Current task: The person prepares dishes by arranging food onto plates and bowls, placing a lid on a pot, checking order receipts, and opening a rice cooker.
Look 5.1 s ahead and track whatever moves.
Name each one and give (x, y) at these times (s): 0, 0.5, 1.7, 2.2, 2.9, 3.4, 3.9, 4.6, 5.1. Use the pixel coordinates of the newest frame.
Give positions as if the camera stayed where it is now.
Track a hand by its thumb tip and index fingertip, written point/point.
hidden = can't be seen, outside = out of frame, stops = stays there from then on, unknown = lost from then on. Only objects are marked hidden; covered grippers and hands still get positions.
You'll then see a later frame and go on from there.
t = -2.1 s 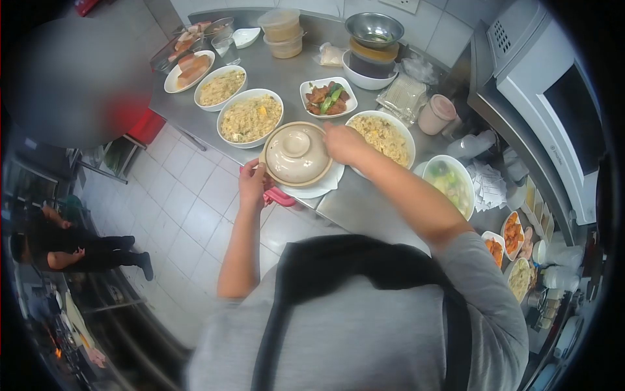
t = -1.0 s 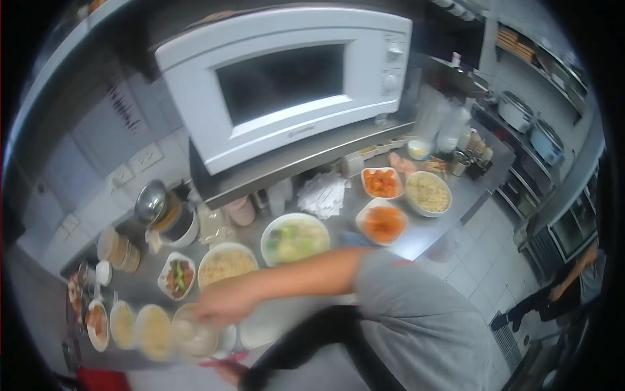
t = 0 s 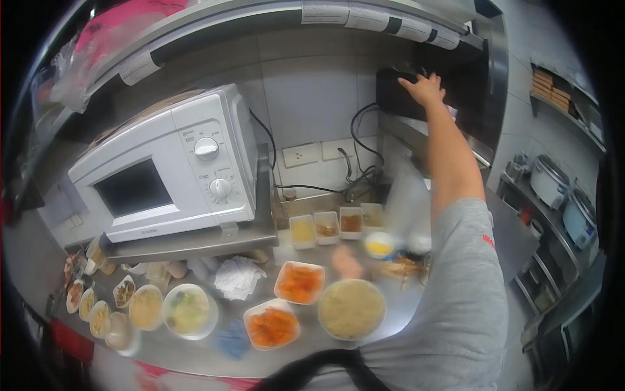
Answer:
white paper order receipt: hidden (359, 122) (274, 255) (259, 346) outside outside hidden hidden hidden
white paper order receipt: hidden hidden (296, 280) (273, 50) hidden hidden hidden hidden hidden
left hand: (143, 380)/(140, 372) (278, 311)/(280, 278) (263, 258)/(280, 249) (254, 361)/(243, 333) outside outside unknown
right hand: (403, 82)/(420, 74) (379, 107)/(371, 96) (320, 278)/(307, 267) (305, 59)/(296, 52) (270, 22)/(273, 8) outside unknown

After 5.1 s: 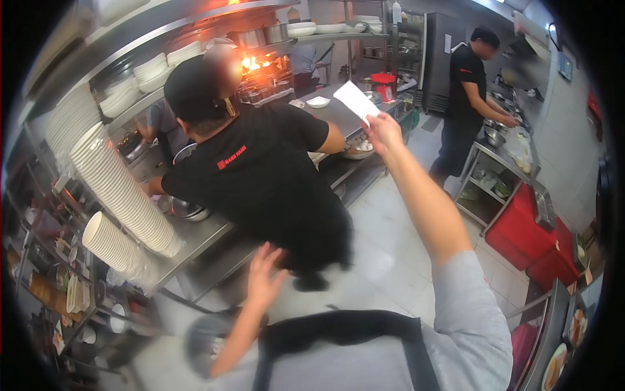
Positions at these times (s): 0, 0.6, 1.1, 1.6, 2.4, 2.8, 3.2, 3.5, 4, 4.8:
white paper order receipt: (356, 102) (313, 50) hidden hidden hidden hidden hidden hidden hidden hidden
left hand: (283, 272)/(278, 251) (345, 176)/(341, 156) (352, 173)/(347, 155) (351, 359)/(338, 372) outside outside unknown
right hand: (367, 116)/(372, 111) (315, 56)/(317, 55) (341, 43)/(341, 39) (372, 62)/(372, 46) (232, 380)/(234, 377) outside outside outside unknown

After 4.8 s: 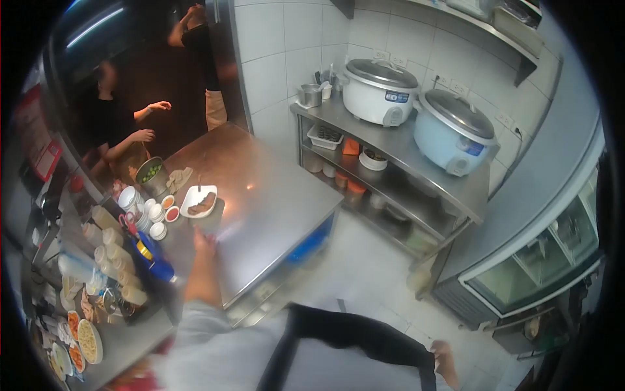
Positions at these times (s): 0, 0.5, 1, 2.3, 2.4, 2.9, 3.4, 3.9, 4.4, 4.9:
steel lid of white rice cooker: (381, 73) (381, 73) (380, 72) (392, 69) (388, 64) (395, 56) (409, 69) (383, 57) (384, 58) hidden
left hand: (195, 223)/(200, 231) (197, 193)/(200, 197) (247, 185)/(236, 191) (304, 147)/(293, 140) (332, 109)/(324, 98) (371, 87)/(374, 82) (374, 117)/(373, 98) (369, 124)/(365, 111) (345, 192)/(336, 187) (329, 309)/(316, 304)
right hand: (432, 342)/(430, 343) (452, 115)/(450, 110) (396, 67)/(394, 64) (392, 57)/(393, 56) (385, 60)/(390, 61) (401, 49)/(401, 44) (421, 61)/(420, 58) (392, 61)/(389, 61) (390, 86)/(384, 80) (324, 192)/(318, 194)

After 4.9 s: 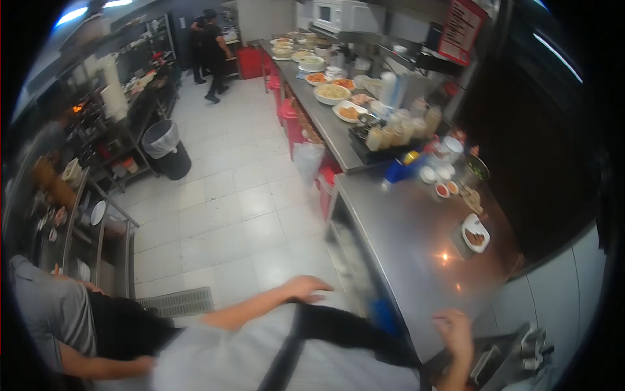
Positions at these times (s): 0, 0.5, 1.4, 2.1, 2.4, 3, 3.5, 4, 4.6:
left hand: (323, 297)/(333, 289) (262, 249)/(262, 231) (208, 142)/(206, 145) (234, 142)/(232, 143) (223, 81)/(223, 88) (236, 48)/(233, 56) (244, 77)/(243, 83) (264, 99)/(265, 104) (286, 91)/(288, 95)
right hand: (438, 326)/(439, 320) (333, 224)/(331, 215) (289, 134)/(287, 134) (305, 82)/(304, 81) (302, 74)/(302, 71) (280, 70)/(282, 68) (282, 80)/(286, 79) (324, 96)/(327, 98) (334, 109)/(332, 112)

